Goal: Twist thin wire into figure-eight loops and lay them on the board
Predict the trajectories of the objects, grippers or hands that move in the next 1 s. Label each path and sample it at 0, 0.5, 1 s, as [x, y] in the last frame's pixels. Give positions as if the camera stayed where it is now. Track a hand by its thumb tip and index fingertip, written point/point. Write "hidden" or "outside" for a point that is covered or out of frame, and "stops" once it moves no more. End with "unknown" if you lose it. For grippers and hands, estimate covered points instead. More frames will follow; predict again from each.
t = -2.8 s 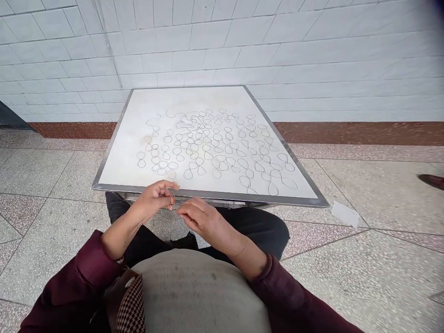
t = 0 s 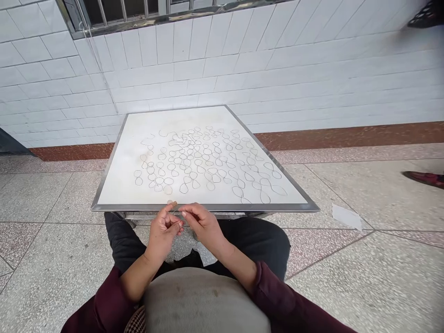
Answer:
thin wire piece (small figure-eight): [178, 217] [135, 189] [153, 201]
left hand: [186, 221]/[178, 204] [135, 188]/[128, 181] [150, 193]/[144, 185]
right hand: [184, 213]/[179, 212] [212, 214]/[210, 213] [175, 216]/[173, 215]

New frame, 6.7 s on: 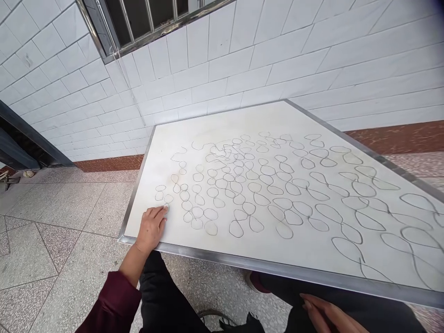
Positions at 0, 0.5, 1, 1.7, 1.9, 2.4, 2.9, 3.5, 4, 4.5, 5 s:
thin wire piece: [178, 154] [178, 154] [178, 154] [178, 154] [178, 154] [178, 147] [188, 222] [212, 245] [213, 269] [229, 289] [222, 276]
left hand: [164, 217]/[169, 207] [169, 218]/[175, 208] [151, 215]/[152, 206] [154, 219]/[158, 211] [154, 219]/[159, 212] [152, 216]/[156, 211] [172, 230]/[165, 212] [212, 266]/[198, 232] [224, 295]/[189, 236] [227, 303]/[218, 269] [209, 288]/[222, 272]

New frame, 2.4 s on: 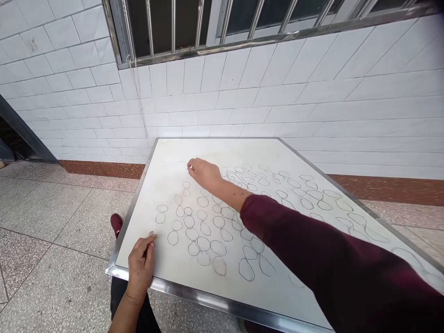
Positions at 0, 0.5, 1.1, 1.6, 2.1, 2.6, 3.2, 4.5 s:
thin wire piece: [186, 166] [200, 261] [236, 302] outside outside outside outside outside
left hand: [152, 244]/[157, 236] [189, 277]/[175, 246] outside/[222, 284] outside/[221, 297] outside outside outside outside
right hand: [192, 169]/[190, 169] [218, 264]/[213, 259] [266, 318]/[253, 302] outside outside outside outside outside

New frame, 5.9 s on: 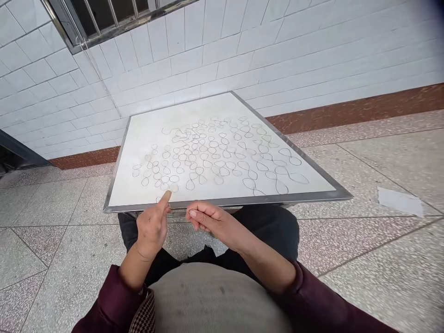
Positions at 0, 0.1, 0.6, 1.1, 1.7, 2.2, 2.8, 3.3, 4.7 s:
thin wire piece: [178, 211] [176, 210] [170, 207] [170, 204] [178, 202] [174, 205] [176, 211] stops
left hand: [163, 209]/[167, 192] [165, 207]/[162, 188] [163, 201]/[161, 189] [162, 199]/[149, 184] [166, 199]/[156, 188] [174, 206]/[164, 192] [178, 212]/[166, 195] [180, 216]/[171, 199] [176, 214]/[170, 201]
right hand: [188, 209]/[186, 220] [186, 212]/[182, 218] [180, 216]/[170, 214] [181, 212]/[170, 208] [186, 201]/[196, 197] [188, 207]/[177, 201] [186, 214]/[174, 210] [190, 215]/[182, 220] [184, 214]/[179, 215]

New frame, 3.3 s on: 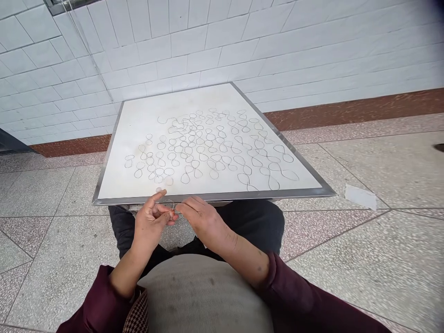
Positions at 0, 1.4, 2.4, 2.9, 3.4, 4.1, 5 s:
right hand: [185, 210]/[177, 215] [180, 208]/[174, 210] [180, 208]/[176, 211] [177, 209]/[175, 210] [175, 213]/[174, 213] [178, 203]/[179, 204] [174, 205]/[176, 205]

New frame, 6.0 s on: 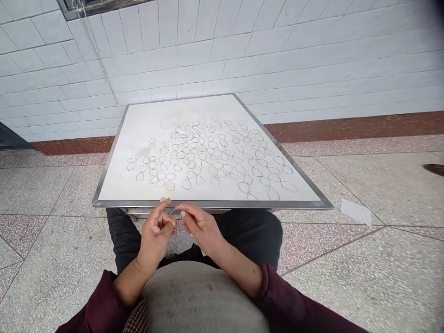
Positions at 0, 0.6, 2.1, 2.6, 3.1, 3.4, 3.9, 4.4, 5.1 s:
right hand: [182, 212]/[174, 209] [178, 217]/[172, 221] [183, 217]/[179, 216] [184, 213]/[178, 209] [184, 213]/[178, 213] [182, 214]/[175, 216] [180, 216]/[175, 225] [182, 217]/[175, 222] [184, 217]/[178, 224]

